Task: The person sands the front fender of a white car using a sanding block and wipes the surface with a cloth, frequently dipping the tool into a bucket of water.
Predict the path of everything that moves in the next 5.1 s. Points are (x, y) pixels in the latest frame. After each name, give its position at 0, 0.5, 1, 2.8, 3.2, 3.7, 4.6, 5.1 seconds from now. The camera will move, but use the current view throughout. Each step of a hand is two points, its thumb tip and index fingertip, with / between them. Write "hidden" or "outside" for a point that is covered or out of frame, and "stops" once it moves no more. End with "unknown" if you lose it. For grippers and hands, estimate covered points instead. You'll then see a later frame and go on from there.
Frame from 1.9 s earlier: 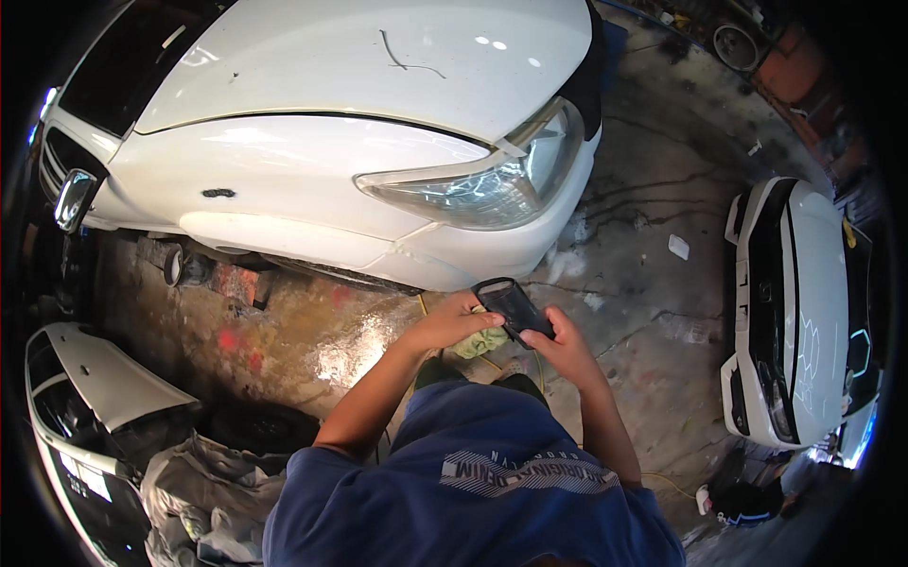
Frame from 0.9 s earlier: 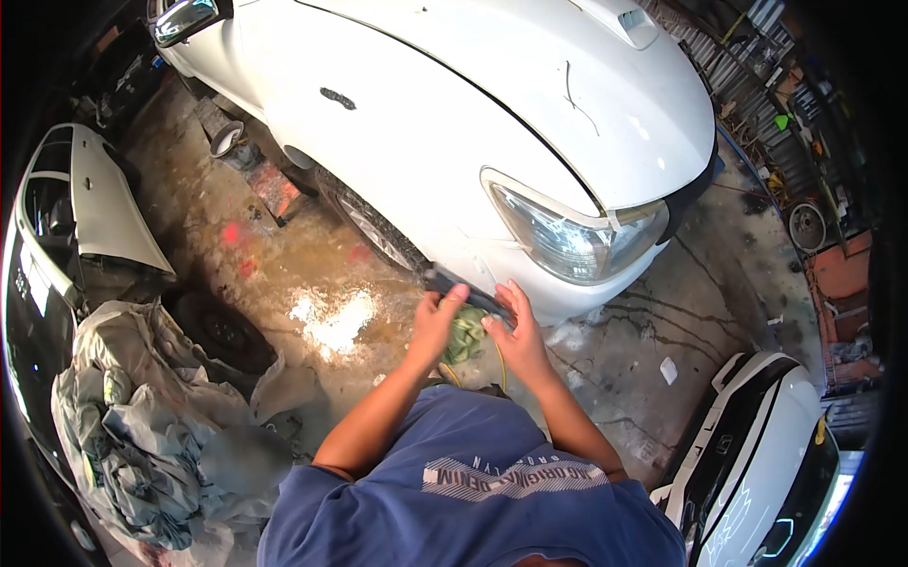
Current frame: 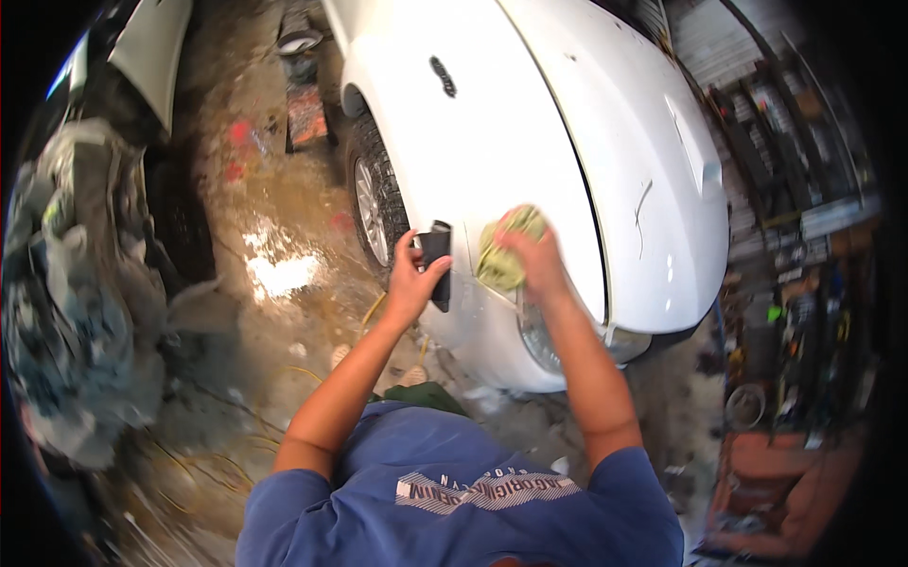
black sanding block: (436, 264) (485, 219) (444, 119) (461, 161) (469, 171) (475, 147) (484, 194) (478, 150)
green cloth: (508, 248) (570, 109) (547, 89) (552, 90) (543, 88) (541, 89) (512, 99) (502, 95)
left hand: (447, 259)/(412, 231) (499, 226)/(470, 209) (463, 126)/(442, 124) (470, 145)/(452, 147) (475, 159)/(439, 142) (479, 133)/(440, 114) (492, 167)/(453, 142) (487, 132)/(449, 113)
right hand: (497, 233)/(503, 222) (559, 95)/(561, 86) (546, 75)/(544, 67) (549, 74)/(543, 64) (542, 73)/(539, 64) (537, 81)/(536, 64) (519, 97)/(511, 72) (506, 102)/(510, 90)

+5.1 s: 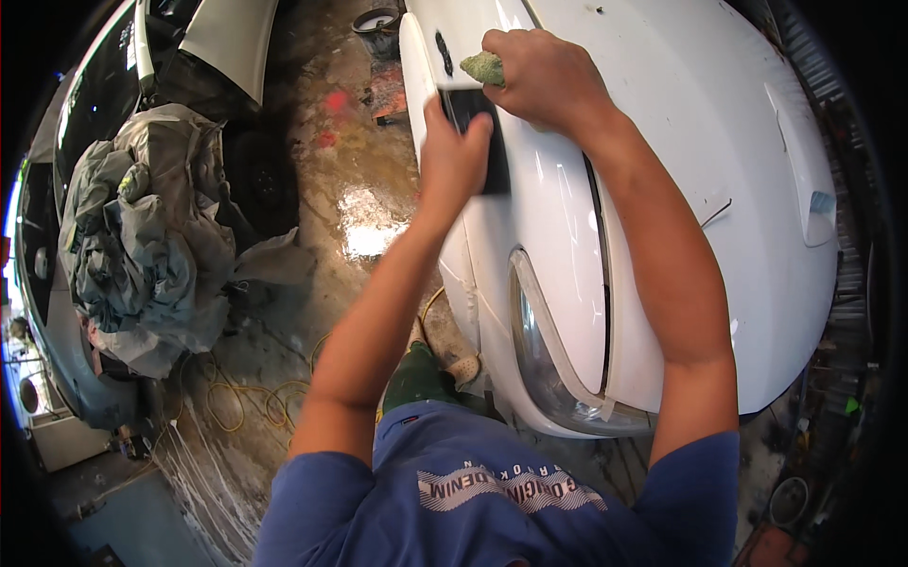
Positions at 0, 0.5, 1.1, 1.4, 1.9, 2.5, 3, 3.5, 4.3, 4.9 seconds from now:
black sanding block: (478, 139) (451, 101) (473, 186) (438, 127) (442, 150) (462, 233) (461, 227) (460, 196) (446, 95) (449, 110)
green cloth: (485, 68) (472, 64) (496, 59) (490, 58) (507, 54) (527, 56) (527, 59) (526, 66) (517, 14) (519, 18)
left hand: (482, 117)/(445, 97) (462, 90)/(427, 75) (483, 167)/(444, 139) (452, 119)/(417, 99) (452, 148)/(418, 127) (468, 213)/(433, 184) (464, 205)/(429, 180) (460, 167)/(427, 145) (447, 85)/(418, 74) (449, 95)/(417, 74)
right hand: (492, 77)/(497, 61) (480, 77)/(489, 55) (499, 72)/(504, 53) (495, 68)/(499, 56) (501, 68)/(508, 52) (512, 68)/(519, 44) (513, 70)/(521, 46) (512, 76)/(518, 54) (498, 21)/(506, 3) (497, 18)/(506, 2)

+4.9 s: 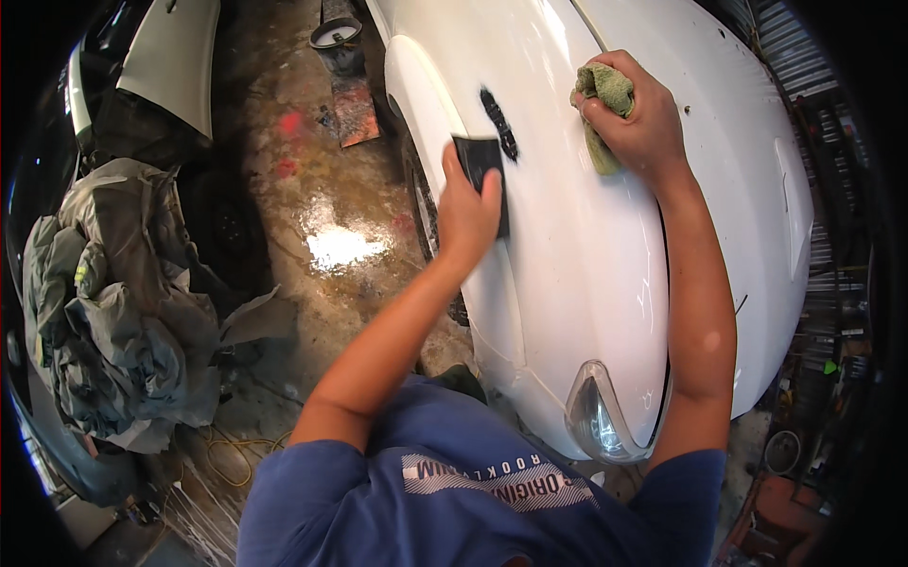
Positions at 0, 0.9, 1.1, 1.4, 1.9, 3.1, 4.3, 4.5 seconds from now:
black sanding block: (485, 181) (503, 240) (474, 291) (353, 322) (254, 269) (259, 90) (233, 240) (235, 241)
green cloth: (604, 99) (583, 134) (593, 136) (582, 118) (392, 125) (248, 91) (322, 58) (329, 55)
left hand: (485, 163)/(439, 131) (520, 237)/(474, 198) (487, 289)/(447, 248) (356, 320)/(351, 304) (251, 269)/(258, 257) (236, 98)/(260, 104) (332, 66)/(334, 70) (326, 57)/(328, 59)
right hand: (579, 95)/(587, 71) (585, 86)/(595, 71) (582, 86)/(590, 67) (583, 84)/(588, 67) (383, 101)/(400, 88) (250, 108)/(267, 92) (230, 229)/(230, 248) (234, 229)/(234, 248)

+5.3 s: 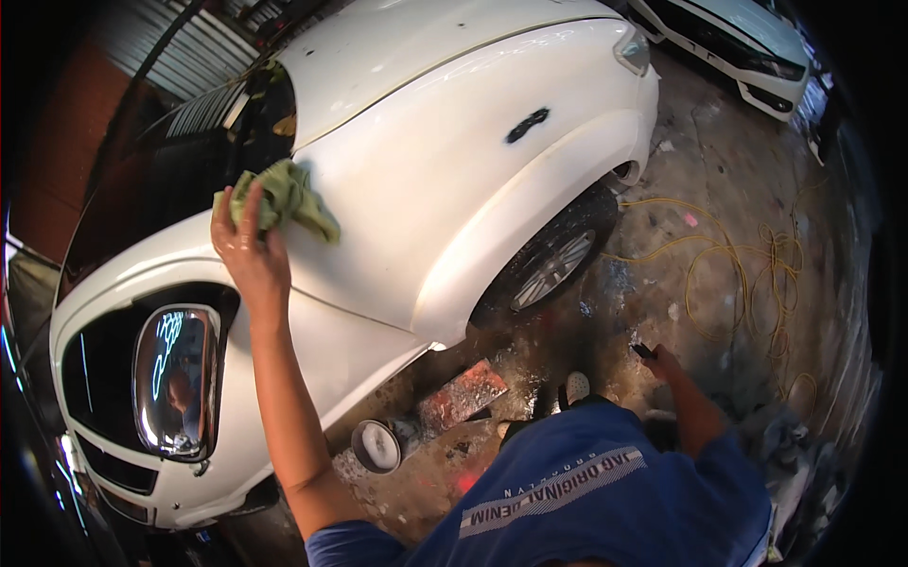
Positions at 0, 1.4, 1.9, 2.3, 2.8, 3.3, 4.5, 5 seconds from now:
black sanding block: (643, 352) (652, 376) (639, 376) (648, 358) (501, 140) (410, 150) (592, 30) (553, 46)
green cloth: (284, 200) (389, 321) (378, 303) (365, 192) (375, 168) (373, 130) (545, 26) (499, 83)
left hand: (272, 229)/(256, 189) (404, 345)/(408, 335) (379, 322)/(392, 303) (360, 247)/(364, 178) (360, 183)/(370, 154) (376, 140)/(369, 117) (555, 18)/(552, 12) (495, 96)/(515, 75)
right hand: (641, 362)/(652, 356) (650, 385)/(661, 378) (633, 385)/(643, 369) (643, 360)/(649, 352) (491, 148)/(514, 119) (419, 166)/(416, 136) (582, 47)/(587, 32) (550, 65)/(559, 44)

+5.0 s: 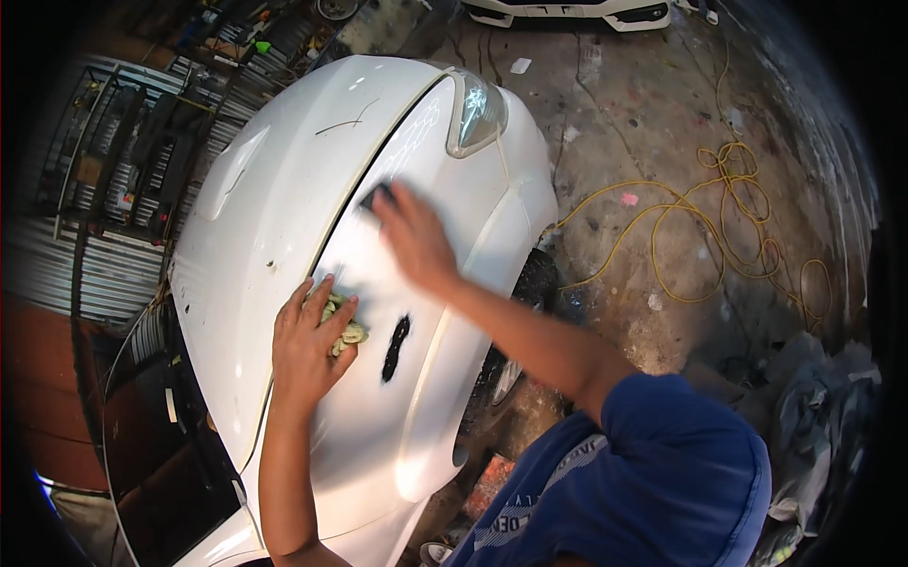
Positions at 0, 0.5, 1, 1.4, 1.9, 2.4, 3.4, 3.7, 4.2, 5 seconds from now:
black sanding block: (377, 200) (382, 252) (435, 192) (427, 247) (442, 220) (417, 227) (426, 193) (425, 193) (458, 180) (441, 209)
green cloth: (340, 325) (349, 271) (377, 224) (392, 206) stops
left hand: (346, 340)/(349, 304) (350, 279)/(351, 256) (383, 241)/(375, 215) (391, 217)/(389, 196) (394, 212)/(399, 193) (385, 211)/(391, 191) (384, 213)/(391, 194) (385, 215)/(389, 195) (387, 213)/(391, 193) (388, 216)/(391, 201)
right hand: (387, 226)/(382, 194) (391, 267)/(391, 232) (420, 187)/(443, 163) (414, 254)/(434, 227) (435, 216)/(450, 195) (421, 242)/(432, 215) (428, 211)/(437, 186) (427, 204)/(438, 182) (452, 172)/(469, 155) (436, 218)/(449, 196)

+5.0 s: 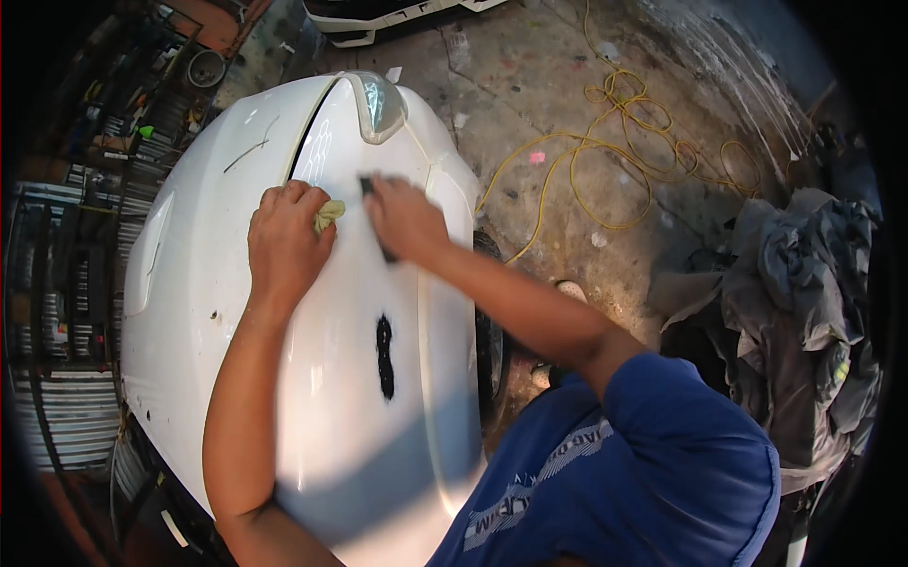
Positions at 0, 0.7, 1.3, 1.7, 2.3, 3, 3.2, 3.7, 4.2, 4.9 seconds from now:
black sanding block: (372, 206) (385, 192) (413, 174) (335, 215) (346, 225) (350, 200) (351, 189) (358, 174) (356, 179) (356, 224)
green cloth: (328, 214) (335, 214) (334, 236) (297, 321) (266, 394) (278, 388) (282, 402) (287, 393) (276, 363) (281, 373)
left hand: (322, 226)/(321, 206) (328, 225)/(328, 202) (328, 262)/(322, 227) (318, 328)/(273, 304) (279, 394)/(244, 410) (268, 395)/(239, 413) (270, 401)/(240, 421) (268, 396)/(241, 421) (262, 386)/(235, 416) (264, 387)/(239, 418)
right hand: (370, 215)/(375, 190) (378, 196)/(387, 174) (406, 188)/(389, 153) (362, 205)/(340, 231) (367, 202)/(362, 233) (373, 180)/(369, 212) (373, 185)/(364, 214) (376, 172)/(370, 198) (378, 173)/(375, 202) (374, 206)/(368, 238)

